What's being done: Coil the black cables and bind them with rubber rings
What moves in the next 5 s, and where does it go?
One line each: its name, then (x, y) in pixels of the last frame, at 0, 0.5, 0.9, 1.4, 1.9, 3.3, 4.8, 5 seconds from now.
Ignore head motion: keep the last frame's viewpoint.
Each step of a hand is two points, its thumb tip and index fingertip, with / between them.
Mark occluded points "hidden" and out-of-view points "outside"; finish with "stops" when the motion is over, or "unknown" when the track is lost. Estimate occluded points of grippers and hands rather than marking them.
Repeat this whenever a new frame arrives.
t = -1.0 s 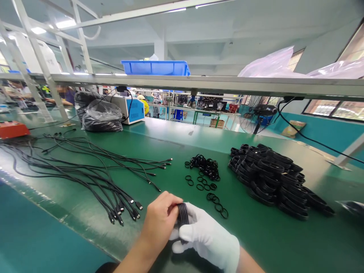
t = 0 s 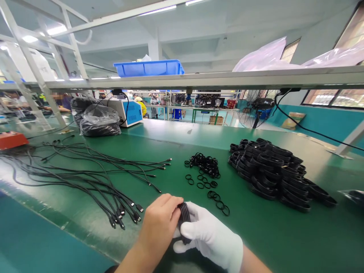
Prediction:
coiled black cable: (184, 216) (183, 216) (185, 216) (184, 215) (184, 214) (178, 234) (182, 206) (184, 213)
left hand: (174, 206)/(184, 204) (174, 205)/(182, 201) (176, 204)/(184, 202) (174, 202)/(183, 204) (177, 201)/(185, 202) (173, 212)/(189, 213) (178, 206)/(179, 211) (183, 222)/(179, 229)
right hand: (181, 230)/(175, 213) (181, 228)/(174, 211) (179, 228)/(176, 211) (181, 228)/(175, 210) (183, 228)/(175, 209) (185, 234)/(191, 241) (181, 221)/(175, 209) (180, 242)/(176, 210)

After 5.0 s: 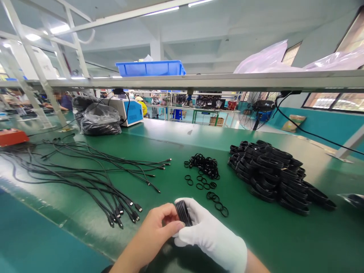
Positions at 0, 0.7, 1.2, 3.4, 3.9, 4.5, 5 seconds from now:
black cable: hidden hidden hidden hidden hidden (112, 174) (111, 162)
left hand: (182, 223)/(177, 229) (181, 227)/(178, 238) (169, 208)/(175, 201) (174, 200)/(175, 203) (136, 186)/(136, 186) (111, 180)/(112, 175) (114, 162)/(116, 159)
right hand: (178, 242)/(175, 210) (181, 237)/(180, 211) (187, 232)/(178, 212) (266, 139)/(264, 131) (181, 205)/(180, 193) (179, 206)/(177, 198) (179, 203)/(178, 197)

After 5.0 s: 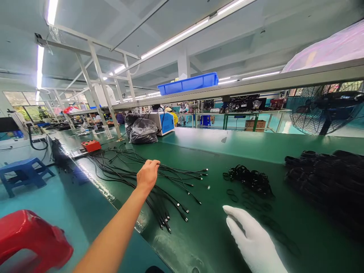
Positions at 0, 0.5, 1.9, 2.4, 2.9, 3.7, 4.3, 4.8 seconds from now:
black cable: (159, 167) (201, 197) (244, 264) (252, 219) (263, 247) (264, 229) (259, 233) (251, 254)
left hand: (161, 167)/(161, 165) (191, 190)/(201, 184) unknown
right hand: (229, 218)/(225, 210) (235, 255)/(218, 264) (269, 193)/(251, 192) unknown

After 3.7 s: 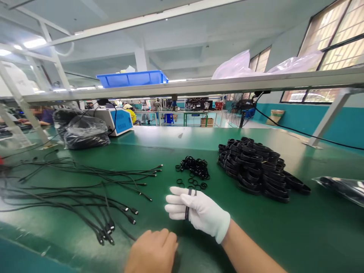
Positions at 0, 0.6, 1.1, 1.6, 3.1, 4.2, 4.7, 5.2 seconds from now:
black cable: (188, 211) (187, 215) (178, 237) (182, 216) (174, 233) (181, 251) (173, 253) (169, 246)
right hand: (184, 198)/(175, 194) (193, 205)/(185, 204) (173, 235)/(161, 238) unknown

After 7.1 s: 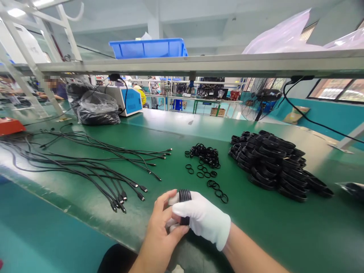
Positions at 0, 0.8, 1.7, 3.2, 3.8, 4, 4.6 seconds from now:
black cable: (184, 206) (181, 210) (191, 214) (178, 206) (182, 198) (184, 197) (195, 201)
black rubber ring: hidden hidden (208, 180) (179, 212) (173, 202) (184, 207) (187, 202)
left hand: (185, 224)/(189, 218) (170, 203)/(174, 206) (203, 182)/(204, 182) (177, 226)/(185, 199) (166, 202)/(169, 211) (172, 219)/(178, 226) (182, 199)/(181, 198)
right hand: (174, 212)/(174, 210) (171, 235)/(169, 225) (194, 245)/(172, 229) (171, 228)/(177, 185) (175, 220)/(172, 203) (184, 219)/(180, 199) (194, 225)/(184, 198)

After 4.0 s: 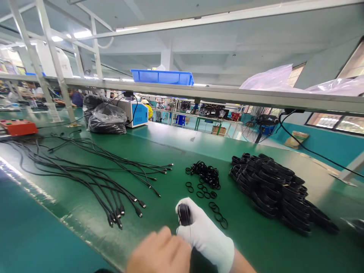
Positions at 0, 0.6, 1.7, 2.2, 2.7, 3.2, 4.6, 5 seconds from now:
black cable: (185, 215) (197, 220) (180, 220) (178, 219) (175, 220) (181, 214) (177, 217) (178, 215)
black rubber ring: (184, 227) (188, 220) hidden hidden hidden hidden hidden hidden
left hand: (172, 238)/(177, 247) (183, 217)/(183, 216) (178, 206)/(184, 206) (176, 205)/(182, 205) (175, 204)/(179, 201) (177, 198)/(175, 204) (168, 209)/(176, 209) (168, 208)/(178, 202)
right hand: (184, 239)/(181, 218) (195, 244)/(186, 216) (189, 197)/(168, 218) (189, 198)/(170, 215) (181, 207)/(167, 211) (174, 228)/(173, 213) (173, 237)/(166, 213) (173, 235)/(168, 211)

